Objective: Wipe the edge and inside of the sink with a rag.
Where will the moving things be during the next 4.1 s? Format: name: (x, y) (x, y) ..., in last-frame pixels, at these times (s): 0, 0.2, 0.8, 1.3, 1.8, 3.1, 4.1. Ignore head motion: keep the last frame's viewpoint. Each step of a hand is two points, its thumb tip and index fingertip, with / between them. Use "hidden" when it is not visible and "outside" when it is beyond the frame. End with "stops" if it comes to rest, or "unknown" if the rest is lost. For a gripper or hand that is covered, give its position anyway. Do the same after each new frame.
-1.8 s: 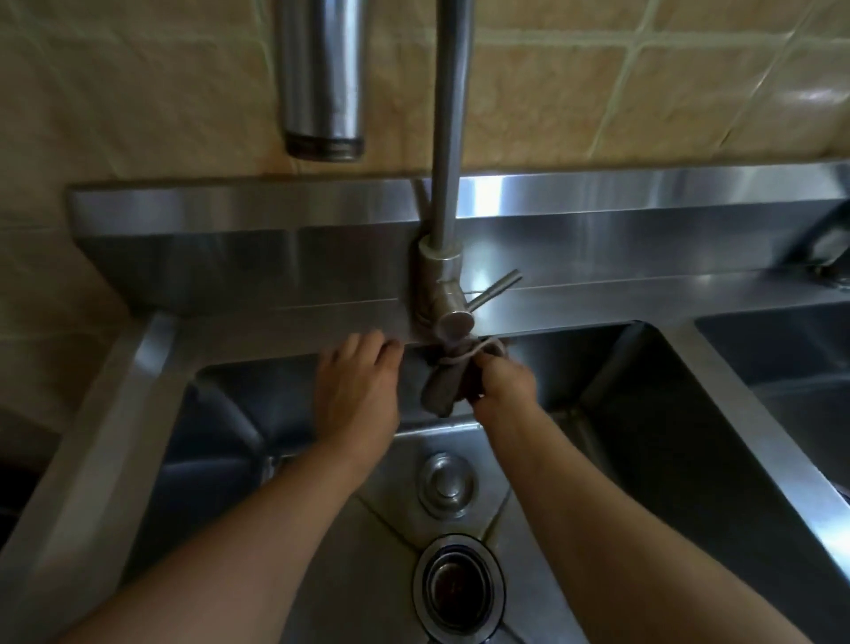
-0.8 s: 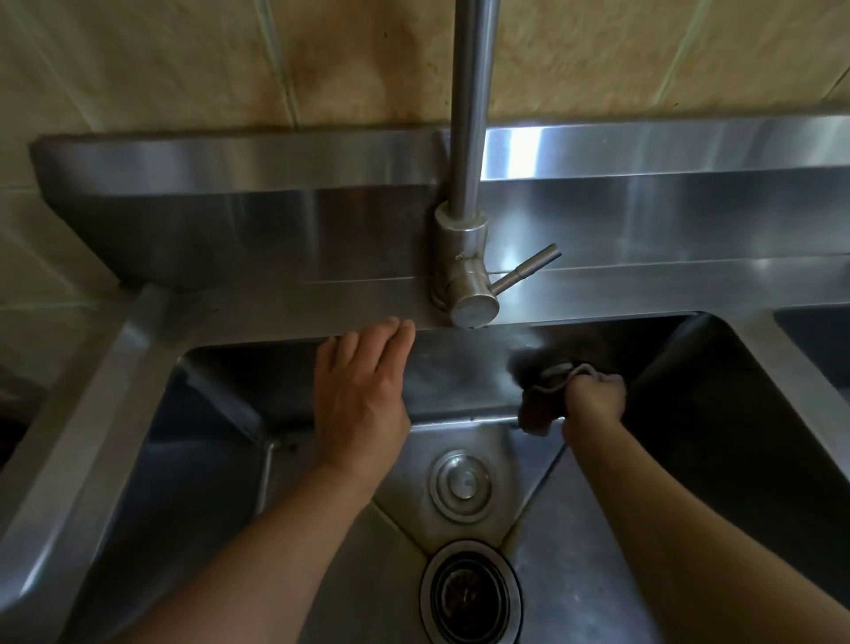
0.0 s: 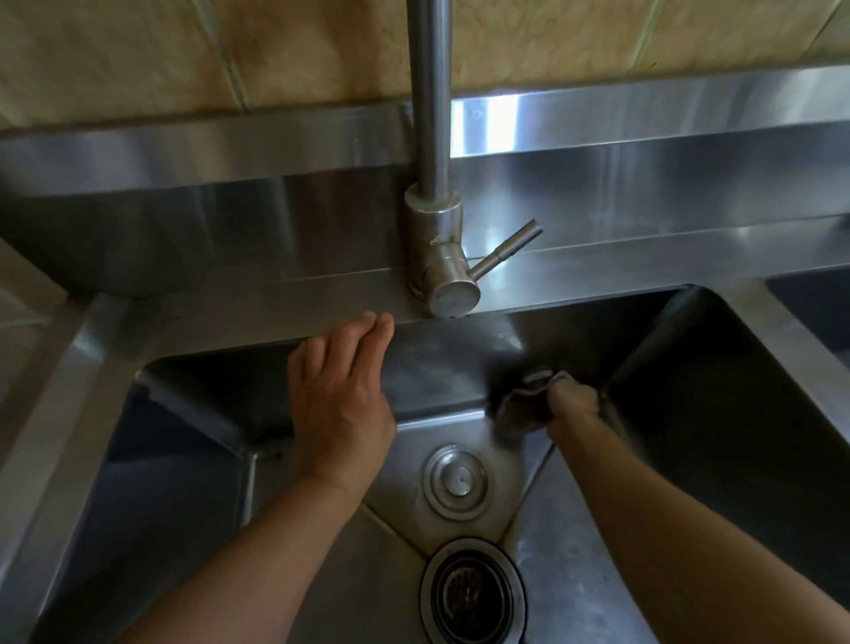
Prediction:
gray-brown rag: (534, 404) (509, 406) (548, 401) (585, 365) (638, 326) (575, 430) (583, 429)
round metal drain stopper: (456, 481) (456, 481) (456, 481) (456, 481) (456, 481) (456, 481) (470, 521)
left hand: (358, 391)/(378, 319) (364, 397)/(380, 322) (399, 431)/(409, 347) (514, 366)/(545, 301) (506, 370)/(541, 309) (470, 455)/(510, 383) (469, 554)/(476, 475)
right hand: (549, 384)/(547, 388) (502, 392)/(517, 395) (560, 392)/(559, 389) (601, 353)/(617, 340) (646, 320)/(657, 296) (601, 403)/(600, 387) (568, 431)/(596, 385)

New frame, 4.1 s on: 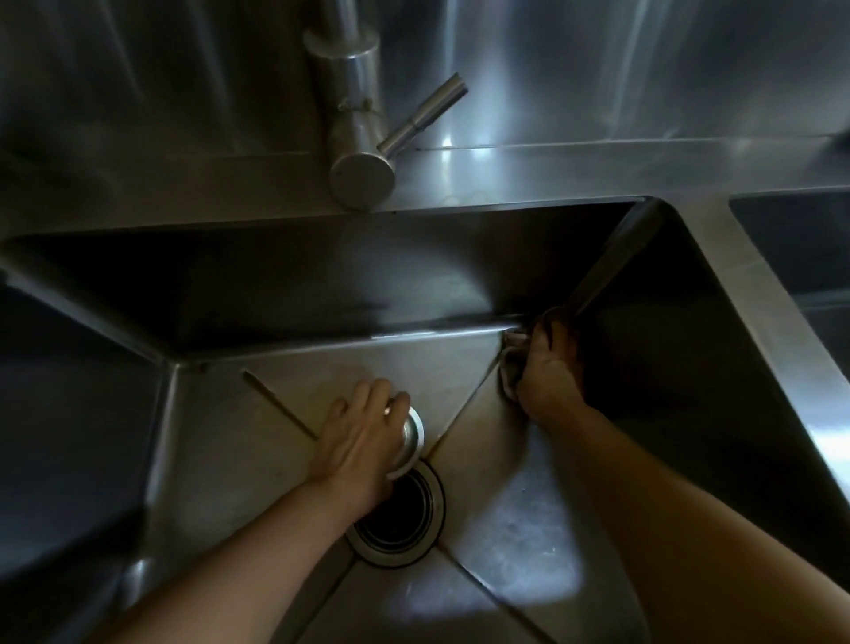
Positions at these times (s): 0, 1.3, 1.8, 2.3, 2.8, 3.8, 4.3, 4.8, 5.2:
gray-brown rag: (525, 357) (509, 358) (490, 419) (526, 432) (419, 464) (326, 384) (244, 386) (185, 528) outside
round metal drain stopper: (396, 438) (347, 427) (426, 368) stops
left hand: (393, 468)/(407, 395) (369, 463)/(350, 371) (429, 397)/(422, 339) (394, 404)/(391, 348) (265, 445)/(268, 387) (11, 404)/(31, 338) (6, 402)/(33, 354) outside/(30, 358) (24, 511)/(82, 459)
right hand: (509, 358)/(545, 314) (509, 372)/(512, 321) (477, 442)/(468, 388) (519, 447)/(517, 386) (413, 478)/(404, 436) (337, 384)/(344, 362) (186, 407)/(185, 359) (189, 544)/(159, 503) outside

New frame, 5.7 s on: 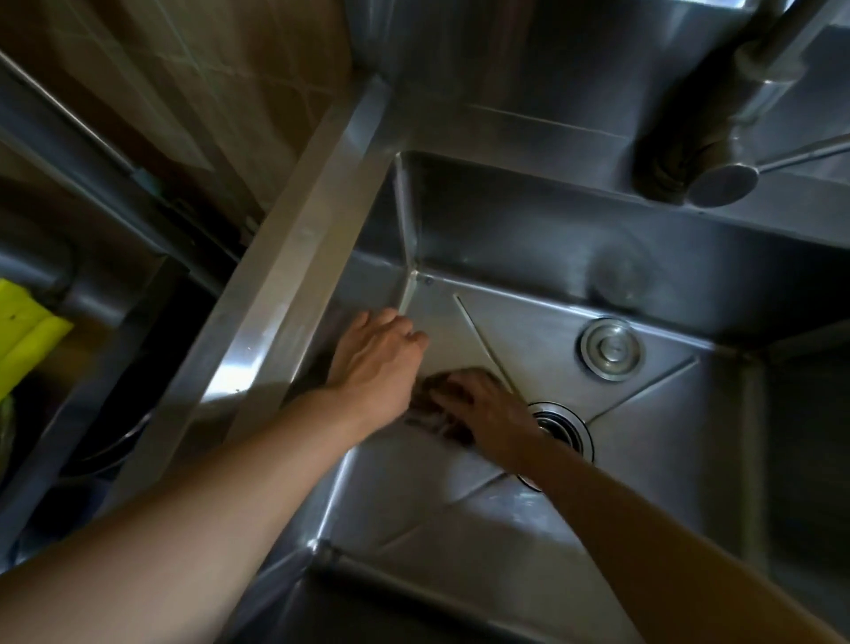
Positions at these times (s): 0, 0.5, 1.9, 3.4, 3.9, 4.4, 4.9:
gray-brown rag: (448, 405) (470, 453) (649, 579) (554, 499) (708, 528) (780, 553) outside
left hand: (414, 364)/(427, 341) (423, 411)/(434, 389) (476, 473)/(489, 440) (468, 445)/(489, 409) (529, 444)/(547, 366) (537, 531)/(550, 415) outside/(478, 598)
right hand: (451, 402)/(434, 384) (472, 493)/(451, 443) (654, 593)/(633, 537) (564, 486)/(560, 455) (713, 541)/(697, 456) (805, 539)/(784, 473) outside

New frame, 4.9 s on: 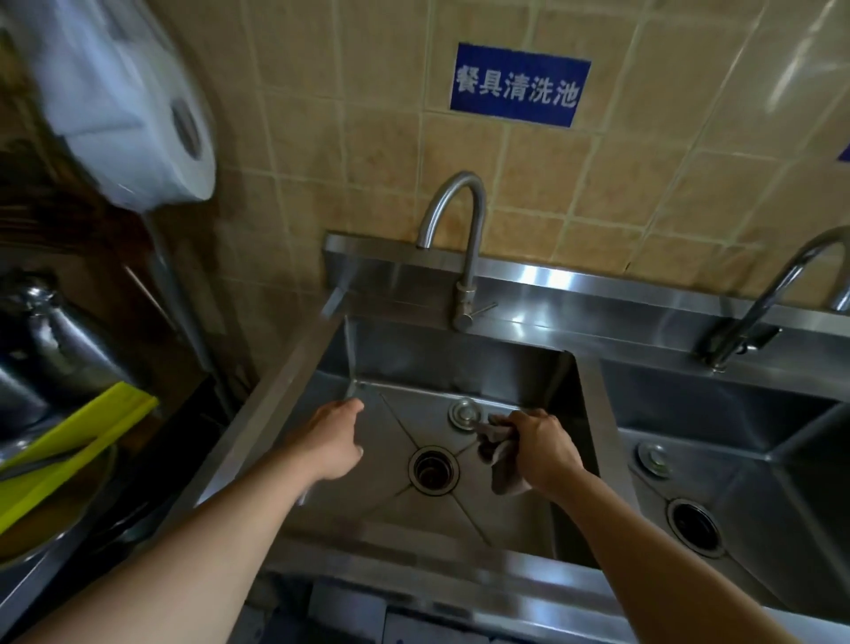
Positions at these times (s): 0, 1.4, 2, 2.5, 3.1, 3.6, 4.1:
gray-brown rag: (503, 455) (743, 390) (676, 338) (674, 281) (692, 172) (699, 151) (691, 152)
left hand: (362, 441)/(361, 390) (738, 336)/(711, 349) (692, 266)/(693, 270) (692, 156)/(693, 164) (746, 37)/(758, 38) outside outside
right hand: (503, 437)/(502, 419) (750, 385)/(736, 358) (683, 328)/(670, 312) (679, 275)/(695, 256) (697, 181)/(713, 171) (711, 208)/(731, 189) (702, 205)/(723, 195)

